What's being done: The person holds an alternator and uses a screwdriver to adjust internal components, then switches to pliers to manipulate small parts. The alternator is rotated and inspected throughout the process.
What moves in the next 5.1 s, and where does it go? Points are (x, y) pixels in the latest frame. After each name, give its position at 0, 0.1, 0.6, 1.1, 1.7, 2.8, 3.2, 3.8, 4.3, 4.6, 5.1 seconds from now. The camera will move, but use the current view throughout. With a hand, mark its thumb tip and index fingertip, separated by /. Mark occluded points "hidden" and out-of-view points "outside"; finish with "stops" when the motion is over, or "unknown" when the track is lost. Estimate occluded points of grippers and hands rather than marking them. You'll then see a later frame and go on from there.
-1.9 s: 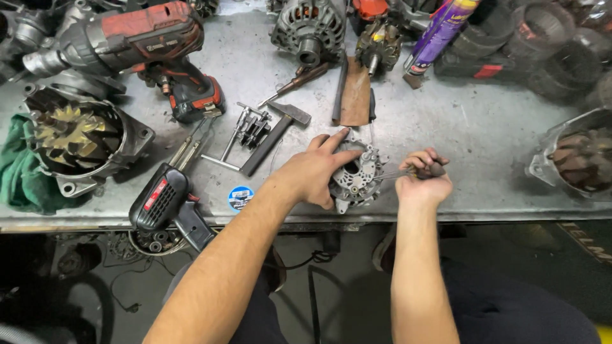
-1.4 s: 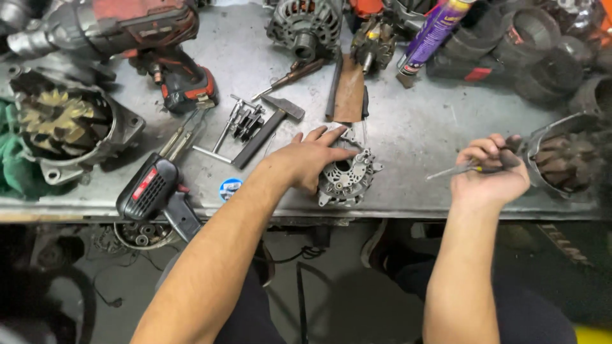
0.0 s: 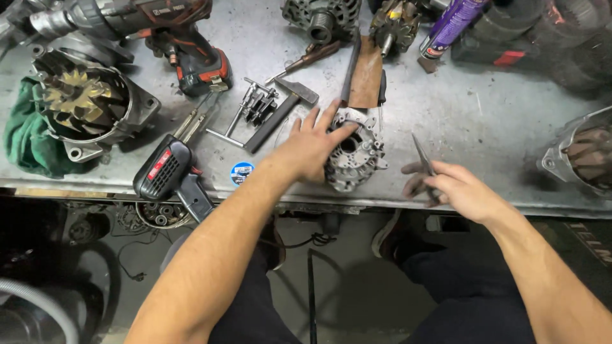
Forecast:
black-handled needle-nose pliers: (427, 167) (416, 180) (374, 192) (377, 182) (396, 191) (380, 174) (382, 176) (383, 183) (395, 180) (382, 183) (382, 182)
left hand: (311, 168)/(357, 123) (302, 162)/(347, 112) (302, 169)/(340, 107) (305, 175)/(343, 109) (296, 168)/(345, 105) (302, 177)/(342, 110) (302, 181)/(342, 112) (300, 179)/(345, 113) (305, 178)/(347, 110) stops
right hand: (430, 181)/(406, 172) (413, 182)/(398, 180) (377, 196)/(374, 206) (372, 195)/(386, 208) (402, 202)/(400, 213) (389, 184)/(395, 182) (386, 184)/(399, 193) (384, 181)/(384, 193) (398, 193)/(399, 202) (387, 195)/(382, 200) (380, 189)/(388, 194)

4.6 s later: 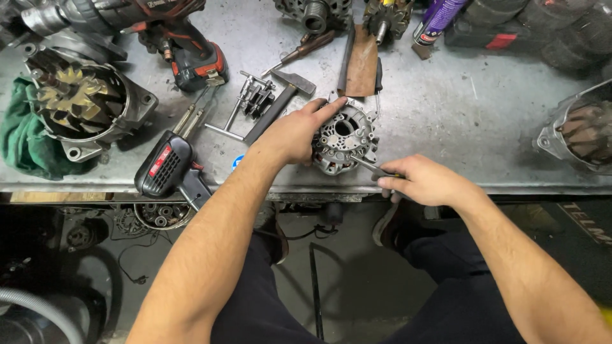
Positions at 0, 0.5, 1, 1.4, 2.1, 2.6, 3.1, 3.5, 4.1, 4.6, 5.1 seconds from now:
silver alternator housing with copper stator: (344, 136) (344, 136) (346, 137) (345, 138) (345, 140) (344, 141) (344, 140) (346, 142) (353, 148) (362, 150) (363, 150)
black-handled needle-nose pliers: (380, 172) (379, 171) (379, 164) (380, 162) (386, 167) (375, 162) (380, 157) (404, 170) (396, 190) (396, 184) (395, 175)
left hand: (303, 168)/(342, 99) (303, 169)/(342, 100) (301, 169)/(343, 106) (300, 170)/(342, 108) (305, 178)/(341, 109) (305, 179)/(341, 110) (301, 177)/(340, 107) (300, 174)/(346, 107) (331, 190)/(348, 113) (352, 189)/(348, 118) (343, 176)/(347, 120)
right hand: (385, 184)/(380, 190) (377, 179)/(386, 183) (396, 167)/(397, 171) (387, 169)/(392, 165) (412, 177)/(407, 169) (398, 166)/(393, 161) (405, 156)/(398, 151) (416, 186)/(422, 186) (393, 201)/(401, 212) (394, 193)/(399, 199) (396, 192)/(404, 198)

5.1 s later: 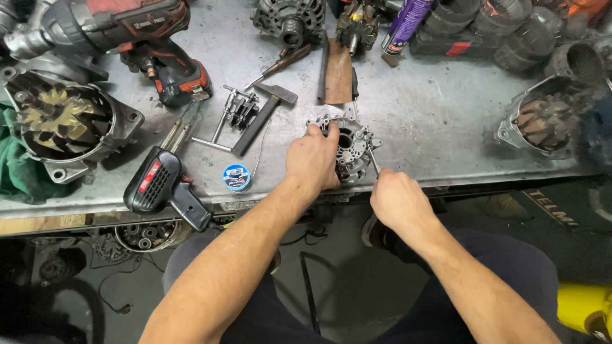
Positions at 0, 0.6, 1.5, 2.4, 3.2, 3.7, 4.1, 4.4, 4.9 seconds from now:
silver alternator housing with copper stator: (345, 148) (344, 147) (349, 146) (339, 145) (328, 130) (337, 137) (358, 150) (352, 151) (360, 149)
black-handled needle-nose pliers: (377, 168) (382, 152) (380, 164) (395, 191) (387, 131) (376, 125) (369, 121) stops
left hand: (328, 174)/(328, 122) (324, 168)/(328, 120) (332, 172)/(332, 124) (315, 170)/(328, 117) (318, 113)/(287, 113) (315, 109)/(309, 118) (324, 112)/(332, 129) (320, 111)/(325, 125) (330, 126)/(327, 128)
right hand: (379, 183)/(387, 189) (386, 160)/(395, 173) (382, 189)/(386, 169) (399, 204)/(405, 202) (380, 131)/(387, 117) (376, 127)/(374, 115) (398, 147)/(399, 127) (398, 165)/(404, 150) (412, 144)/(382, 144)

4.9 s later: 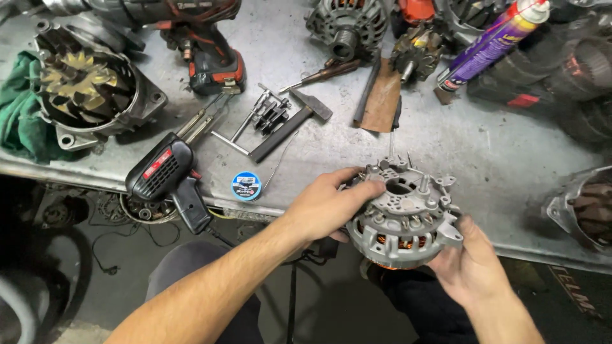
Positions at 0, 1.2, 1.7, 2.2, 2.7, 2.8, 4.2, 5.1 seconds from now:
silver alternator housing with copper stator: (402, 212) (427, 232) (451, 235) (457, 241) (447, 232) (442, 230) (380, 209) (368, 208)
left hand: (377, 189)/(368, 178) (380, 197)/(377, 191) (393, 180)/(384, 194) (402, 186)/(384, 191) (391, 174)/(382, 194) (380, 172)/(383, 196) (366, 163)/(346, 183) (274, 92)/(275, 88)
right hand: (465, 223)/(425, 204) (476, 212)/(432, 196) (498, 209)/(449, 187) (506, 212)/(456, 189) (507, 217)/(456, 191) (506, 219)/(456, 194) (402, 207)/(396, 194) (424, 247)/(430, 222)

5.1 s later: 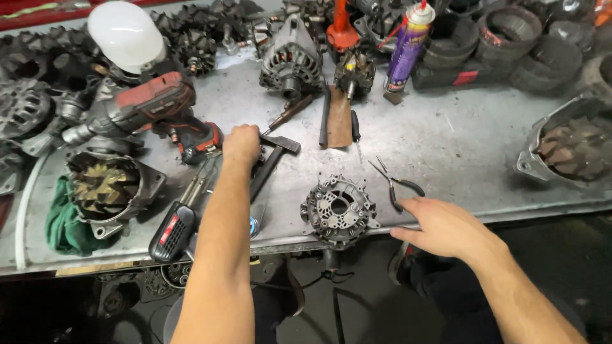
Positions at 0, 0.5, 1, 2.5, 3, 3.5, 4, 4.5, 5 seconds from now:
silver alternator housing with copper stator: (339, 210) (339, 210) (338, 214) (350, 205) (362, 202) (364, 201) (363, 195) (363, 191) (369, 190)
brown-handled flat screwdriver: (285, 117) (266, 128) (367, 257) (392, 259) (401, 265) (398, 267) (397, 273) (417, 259) (393, 250)
left hand: (254, 140)/(254, 136) (226, 132)/(220, 133) (330, 235)/(326, 178) (331, 254)/(331, 179) (361, 262)/(327, 188) (356, 256)/(330, 187) (352, 248)/(327, 186) (366, 245)/(327, 201) (347, 231)/(332, 172)
right hand: (395, 229)/(402, 206) (403, 218)/(410, 178) (377, 284)/(377, 266) (391, 253)/(385, 258) (412, 276)/(401, 278) (399, 278)/(393, 278) (401, 261)/(387, 274) (424, 264)/(413, 270) (399, 257)/(388, 259)

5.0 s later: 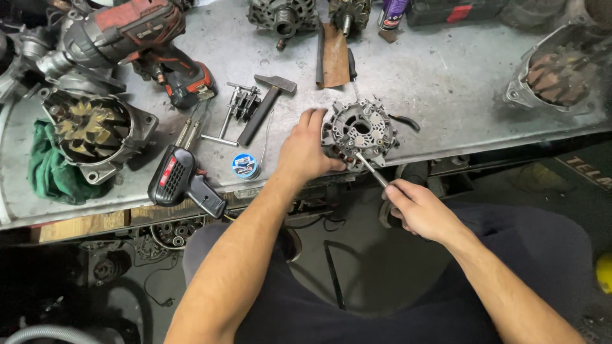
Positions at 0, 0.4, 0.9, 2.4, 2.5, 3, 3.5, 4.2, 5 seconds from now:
silver alternator housing with copper stator: (361, 133) (361, 132) (366, 129) (361, 122) (358, 122) (352, 125) (348, 119) (341, 119) (343, 149)
brown-handled flat screwdriver: (386, 185) (393, 192) (406, 195) (454, 135) (450, 118) (425, 94) stops
left hand: (341, 170)/(324, 111) (343, 172)/(338, 108) (363, 168)/(337, 113) (326, 139)/(315, 116) (320, 139)/(311, 119) (333, 151)/(315, 120) (323, 105)/(315, 107) (283, 90)/(300, 78) (284, 105)/(310, 93)
right hand: (391, 191)/(381, 196) (392, 180)/(385, 194) (411, 196)/(401, 207) (461, 148)/(452, 155) (458, 135)/(454, 130) (384, 125)/(384, 119) (362, 129)/(378, 104) (370, 159)/(372, 103) (378, 213)/(397, 148)

